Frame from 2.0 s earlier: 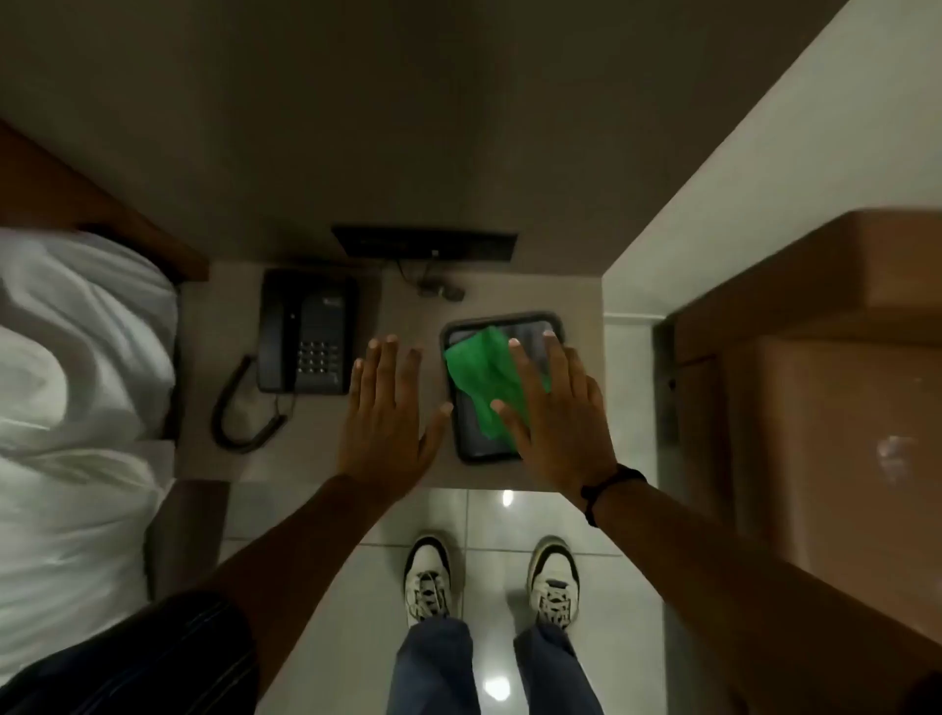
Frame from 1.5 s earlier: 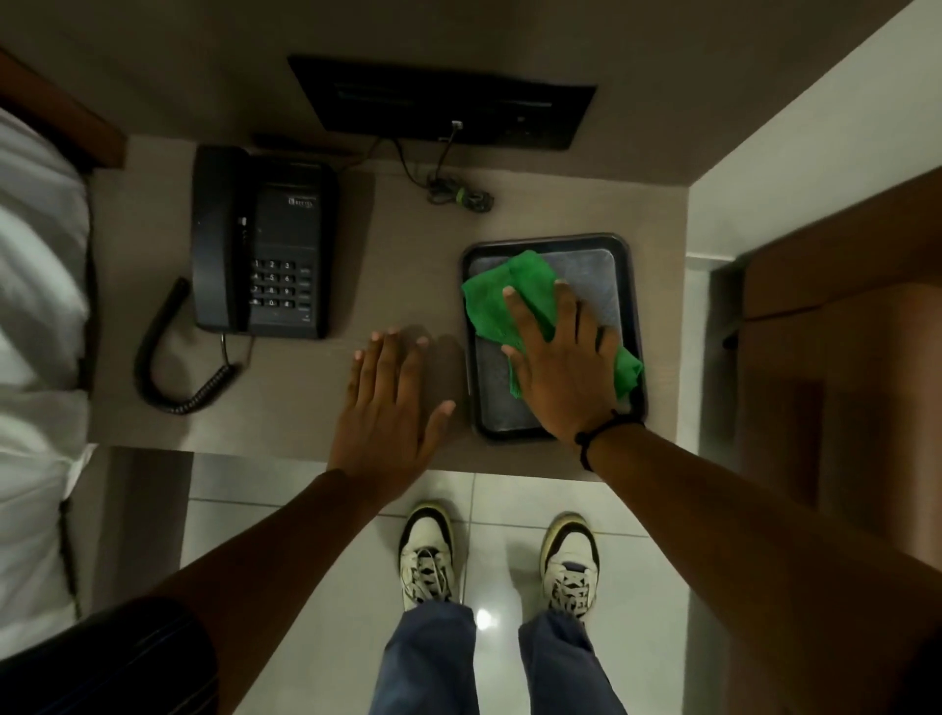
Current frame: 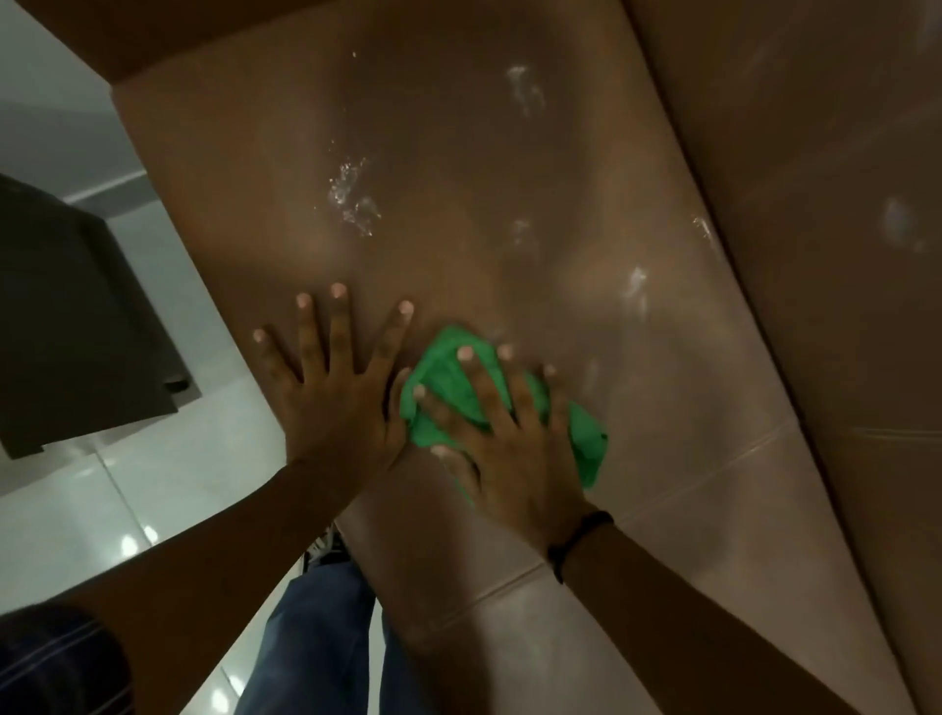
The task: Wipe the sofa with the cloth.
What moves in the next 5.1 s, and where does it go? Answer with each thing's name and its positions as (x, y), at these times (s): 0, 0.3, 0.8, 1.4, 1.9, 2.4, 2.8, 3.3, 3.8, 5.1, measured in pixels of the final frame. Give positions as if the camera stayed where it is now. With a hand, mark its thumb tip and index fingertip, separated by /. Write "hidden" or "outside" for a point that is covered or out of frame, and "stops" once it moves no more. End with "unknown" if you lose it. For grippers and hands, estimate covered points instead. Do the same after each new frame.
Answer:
green cloth: (486, 405) (539, 381) (545, 420) (594, 365) (642, 280) (574, 262) (549, 252) (582, 253) (582, 106) (472, 87)
left hand: (406, 372)/(392, 305) (405, 369)/(391, 302) (404, 372)/(387, 303) (493, 350)/(501, 279) (501, 339)/(513, 270) (497, 341)/(505, 271) (438, 362)/(447, 292) (433, 367)/(446, 296) (444, 361)/(459, 284) (344, 272)/(272, 205)
right hand: (438, 439)/(431, 379) (489, 408)/(504, 350) (491, 434)/(515, 377) (544, 381)/(556, 322) (597, 287)/(625, 239) (537, 272)/(551, 217) (516, 277)/(521, 221) (542, 248)/(568, 195) (539, 108)/(574, 60) (439, 107)/(451, 46)

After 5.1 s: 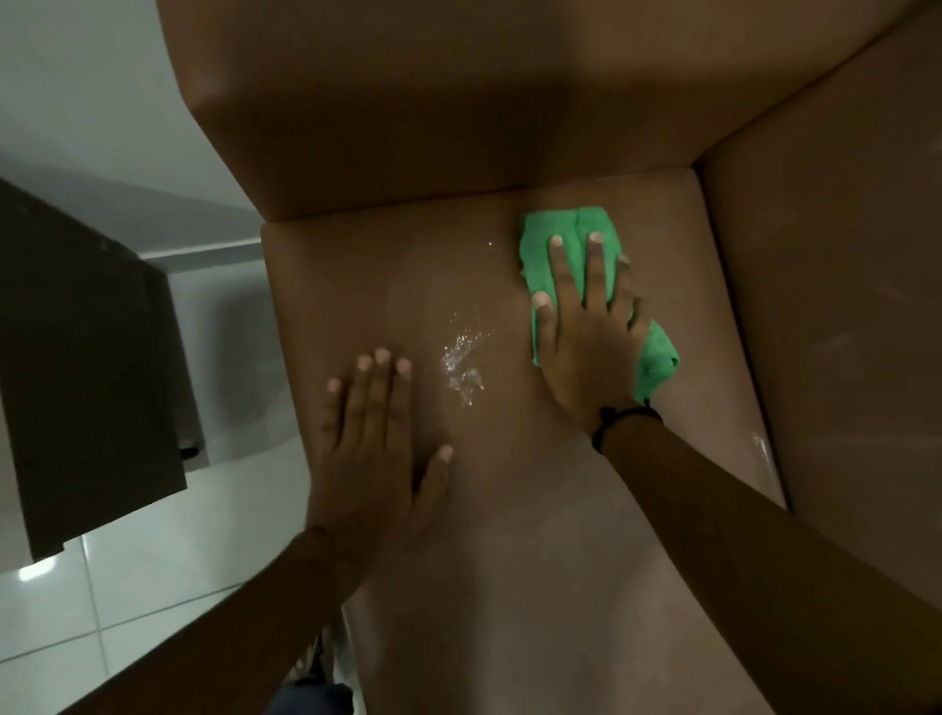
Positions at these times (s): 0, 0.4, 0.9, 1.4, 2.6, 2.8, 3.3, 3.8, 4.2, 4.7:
green cloth: (586, 295) (539, 275) (485, 324) (530, 355) (571, 533) (472, 575) (501, 447) (446, 343) (463, 374) (618, 461)
left hand: (434, 433)/(383, 359) (386, 352)/(340, 283) (385, 355)/(340, 286) (377, 359)/(342, 287) (380, 370)/(346, 301) (379, 370)/(347, 302) (374, 372)/(343, 303) (374, 370)/(330, 305) (377, 372)/(332, 305) (519, 401)/(500, 331)
right hand: (552, 303)/(572, 254) (506, 291)/(513, 241) (463, 348)/(452, 294) (492, 356)/(501, 301) (520, 537)/(534, 478) (437, 620)/(445, 553) (455, 472)/(458, 410) (389, 351)/(387, 294) (424, 377)/(415, 322) (575, 477)/(574, 421)

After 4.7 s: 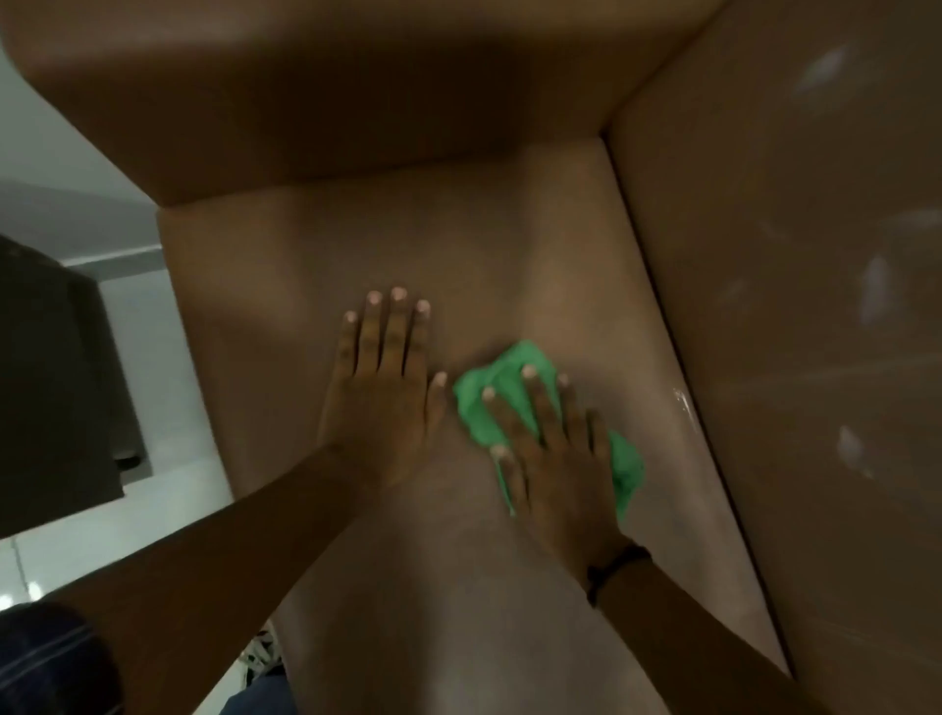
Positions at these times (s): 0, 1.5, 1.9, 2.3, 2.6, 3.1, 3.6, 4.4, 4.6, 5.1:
green cloth: (536, 420) (657, 394) (676, 444) (688, 476) (649, 380) (659, 445) (649, 470) (868, 488) (932, 423) outside
left hand: (435, 369)/(410, 300) (564, 362)/(562, 290) (562, 365)/(559, 291) (564, 366)/(562, 291) (567, 366)/(564, 292) (561, 374)/(559, 305) (555, 389)/(552, 322) (651, 428)/(640, 359) stops
right hand: (495, 439)/(491, 385) (625, 378)/(632, 335) (637, 439)/(640, 387) (650, 482)/(652, 428) (608, 375)/(627, 328) (607, 445)/(625, 393) (610, 465)/(615, 422) (812, 502)/(763, 443) (850, 433)/(834, 362) (910, 508)/(846, 438)

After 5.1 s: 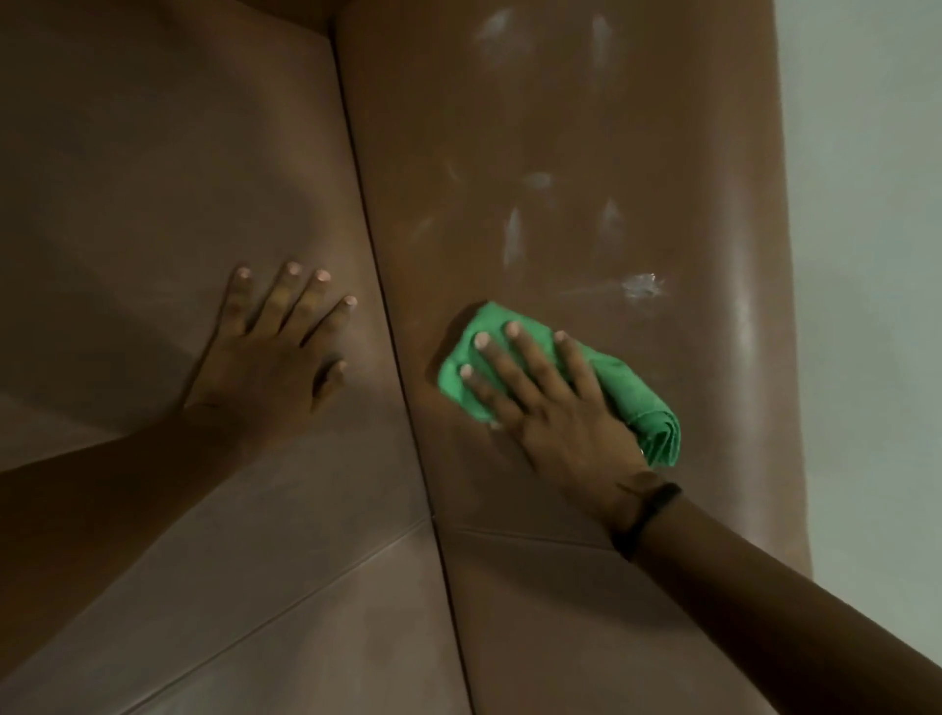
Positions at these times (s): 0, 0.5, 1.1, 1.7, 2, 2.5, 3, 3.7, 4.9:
green cloth: (552, 380) (610, 341) (602, 203) (499, 298) (466, 192) (521, 294) (623, 52) (482, 163) (520, 301)
left hand: (340, 358)/(340, 288) (335, 353)/(334, 286) (340, 347)/(335, 273) (308, 271)/(301, 187) (307, 270)/(301, 185) (306, 265)/(300, 182) (306, 267)/(301, 185) (305, 265)/(300, 184) (280, 312)/(279, 233)
right hand: (515, 421)/(484, 365) (558, 385)/(530, 321) (536, 231)/(535, 155) (456, 333)/(431, 275) (417, 259)/(392, 198) (478, 333)/(444, 276) (554, 88)/outside (429, 221)/(401, 165) (469, 333)/(450, 274)

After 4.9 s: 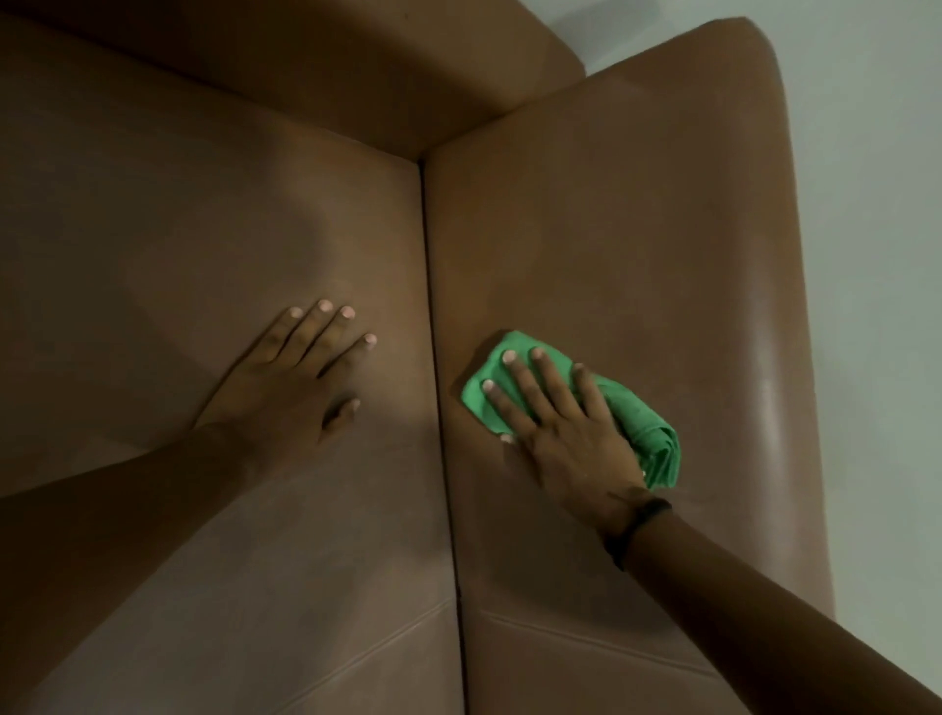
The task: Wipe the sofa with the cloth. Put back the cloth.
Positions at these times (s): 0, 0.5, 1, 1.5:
green cloth: (564, 405) (553, 437) (541, 596) hidden
left hand: (352, 396)/(361, 327) (329, 438)/(342, 366) (66, 611)/(79, 484) unknown
right hand: (515, 429)/(502, 374) (507, 473)/(480, 430) (475, 642)/(452, 591) unknown

